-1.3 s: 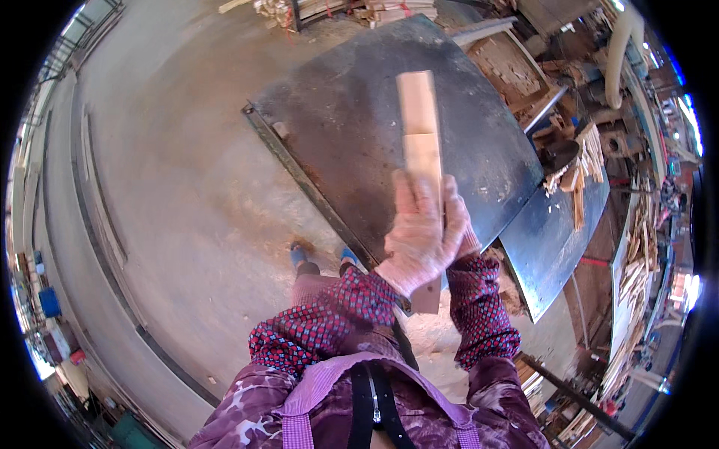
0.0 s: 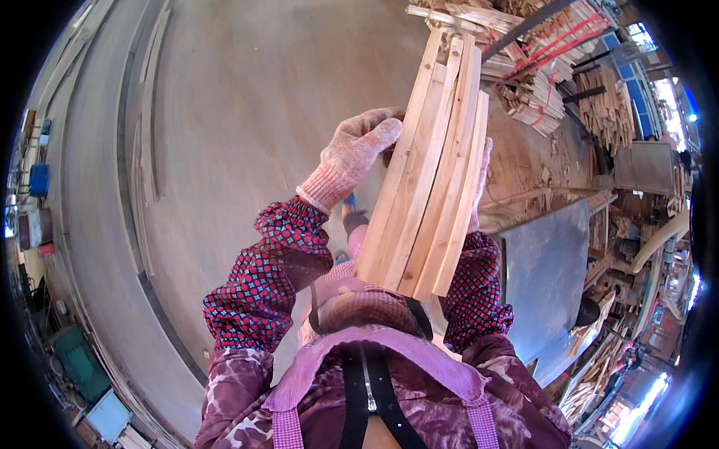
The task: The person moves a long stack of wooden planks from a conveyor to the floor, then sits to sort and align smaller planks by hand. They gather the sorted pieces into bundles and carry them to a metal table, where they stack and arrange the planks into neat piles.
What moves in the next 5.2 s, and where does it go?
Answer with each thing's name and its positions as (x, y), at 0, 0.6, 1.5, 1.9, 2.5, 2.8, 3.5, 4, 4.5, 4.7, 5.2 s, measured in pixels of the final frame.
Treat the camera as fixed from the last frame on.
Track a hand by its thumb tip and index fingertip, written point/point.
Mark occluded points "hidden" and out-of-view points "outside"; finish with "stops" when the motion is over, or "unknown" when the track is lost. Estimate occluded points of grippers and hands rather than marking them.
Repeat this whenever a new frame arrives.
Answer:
bundle of short wooden planks: (427, 174) outside outside outside outside hidden hidden hidden hidden hidden hidden
left hand: (399, 124)/(402, 118) outside outside outside outside unknown
right hand: (490, 143)/(449, 120) outside outside outside unknown

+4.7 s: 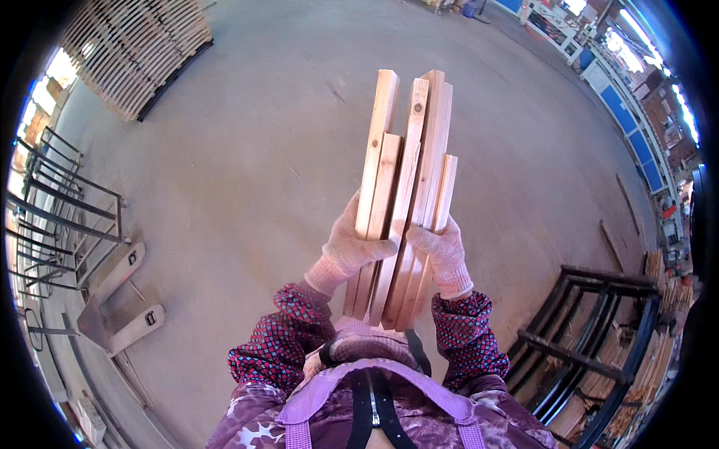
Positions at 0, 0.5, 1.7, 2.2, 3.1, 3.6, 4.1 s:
bundle of short wooden planks: (403, 204) (378, 81) outside outside outside outside outside
left hand: (393, 242)/(379, 187) (375, 105)/(359, 79) (383, 2)/outside outside outside outside outside
right hand: (407, 229)/(414, 199) (382, 89)/(388, 81) outside outside outside outside outside

